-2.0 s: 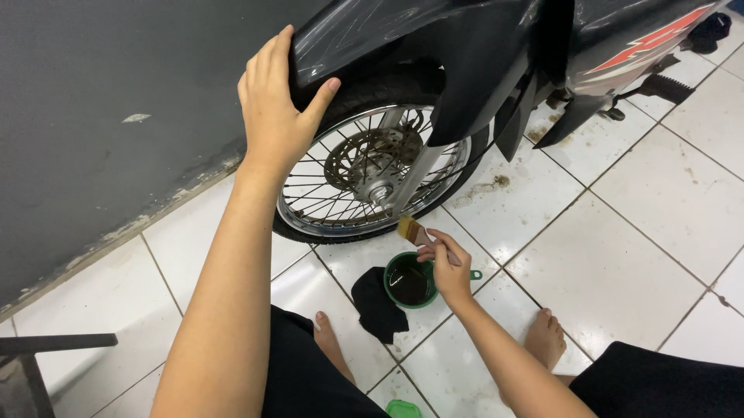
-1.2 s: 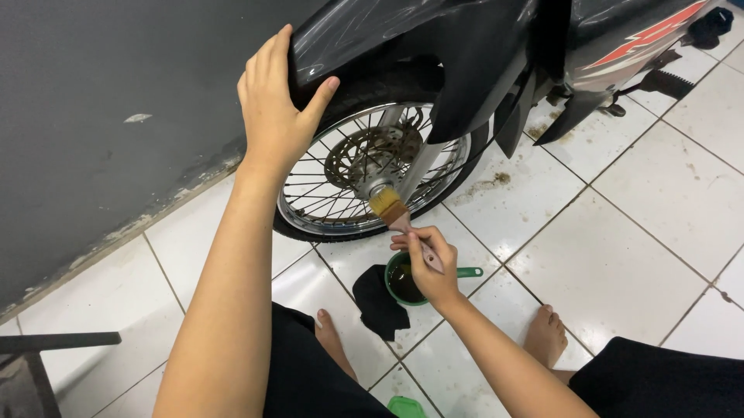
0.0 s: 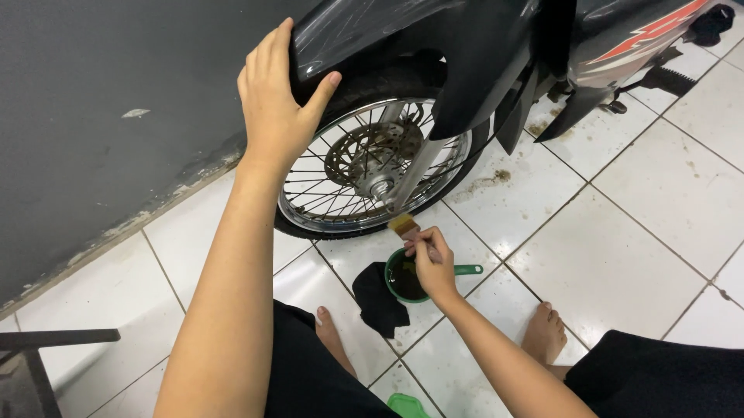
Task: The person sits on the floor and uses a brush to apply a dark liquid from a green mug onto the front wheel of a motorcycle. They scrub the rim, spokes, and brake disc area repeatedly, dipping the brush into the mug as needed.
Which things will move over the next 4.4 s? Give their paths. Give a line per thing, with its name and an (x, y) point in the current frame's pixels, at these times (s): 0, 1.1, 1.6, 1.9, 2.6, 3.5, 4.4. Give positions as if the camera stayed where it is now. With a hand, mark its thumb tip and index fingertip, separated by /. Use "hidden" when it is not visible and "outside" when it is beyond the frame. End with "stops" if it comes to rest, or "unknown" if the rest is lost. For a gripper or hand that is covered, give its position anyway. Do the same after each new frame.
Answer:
wooden-handled paintbrush: (414, 237) (409, 223) (412, 226) (419, 231) (413, 219) (414, 224) (384, 179)
right hand: (420, 239)/(416, 246) (413, 229)/(411, 235) (418, 232)/(415, 238) (427, 236)/(423, 241) (421, 227)/(416, 231) (423, 227)/(419, 231) (397, 189)/(394, 194)

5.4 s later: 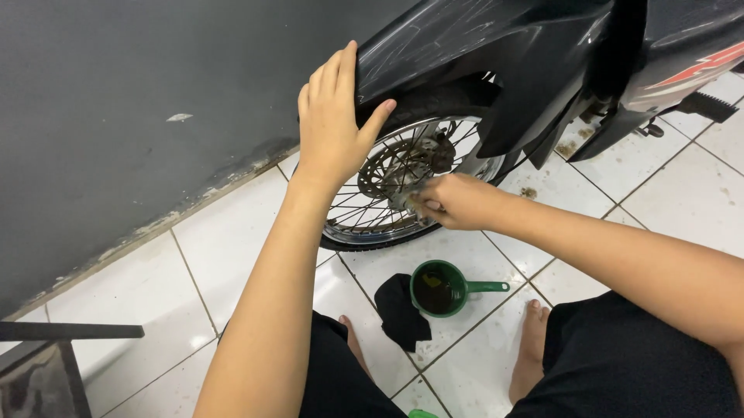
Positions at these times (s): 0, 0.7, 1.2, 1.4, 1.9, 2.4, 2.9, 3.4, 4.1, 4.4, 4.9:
wooden-handled paintbrush: (420, 202) (414, 215) (409, 210) (413, 223) (416, 228) (416, 217) (415, 208) (416, 211) (423, 219) (417, 203) (421, 195)
right hand: (420, 211)/(422, 209) (415, 228)/(401, 223) (414, 229)/(406, 220) (409, 233)/(415, 238) (409, 238)/(413, 239) (406, 228)/(413, 227) (420, 222)/(408, 220) (422, 224)/(407, 221) (419, 230)/(414, 230) (421, 219)/(411, 218) (427, 212)/(412, 205)

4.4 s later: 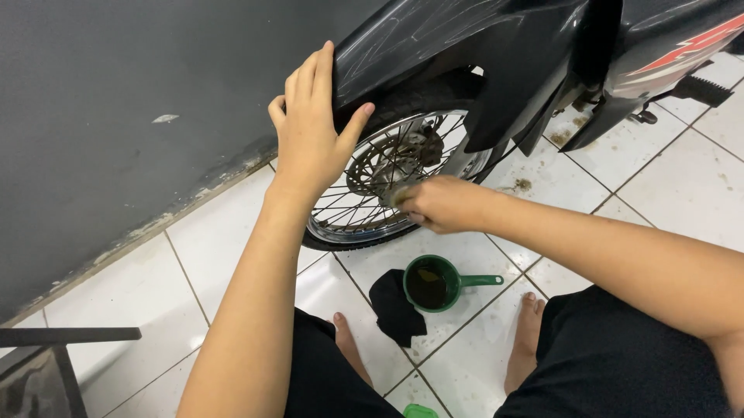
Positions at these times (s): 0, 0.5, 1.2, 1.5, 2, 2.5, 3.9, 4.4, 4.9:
wooden-handled paintbrush: (406, 199) (409, 190) (410, 205) (402, 191) (402, 184) (411, 198) (429, 213) (423, 232) (439, 251)
right hand: (409, 215)/(400, 214) (415, 208)/(400, 201) (413, 223)/(399, 219) (416, 209)/(398, 201) (424, 199)/(412, 197) (413, 209)/(409, 208) (445, 235)/(431, 222) (431, 249)/(427, 241) (443, 267)/(437, 255)

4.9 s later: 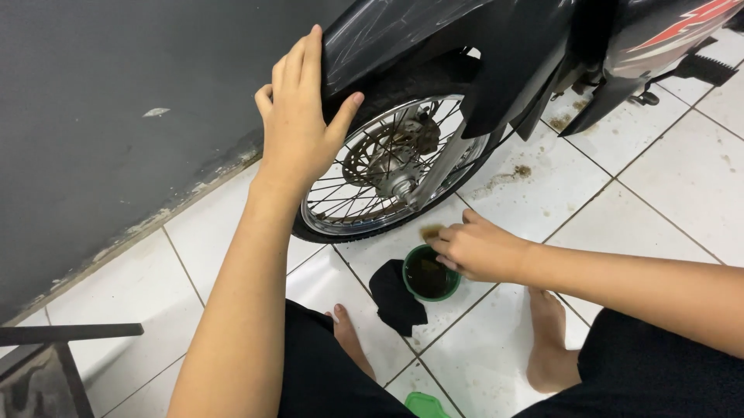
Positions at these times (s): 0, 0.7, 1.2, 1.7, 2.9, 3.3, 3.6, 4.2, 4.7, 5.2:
wooden-handled paintbrush: (437, 240) (471, 193) (480, 201) (453, 222) (440, 235) (454, 206) (452, 219) (438, 212) stops
left hand: (356, 95)/(318, 31) (366, 104)/(318, 32) stops
right hand: (441, 256)/(435, 245) (472, 205)/(460, 186) (498, 202)/(488, 199) (471, 222)/(459, 220) (455, 236)/(446, 236) (475, 216)/(466, 220) (475, 223)/(463, 219) (453, 224)/(446, 216) (443, 230)/(438, 228) (445, 228)/(440, 223)

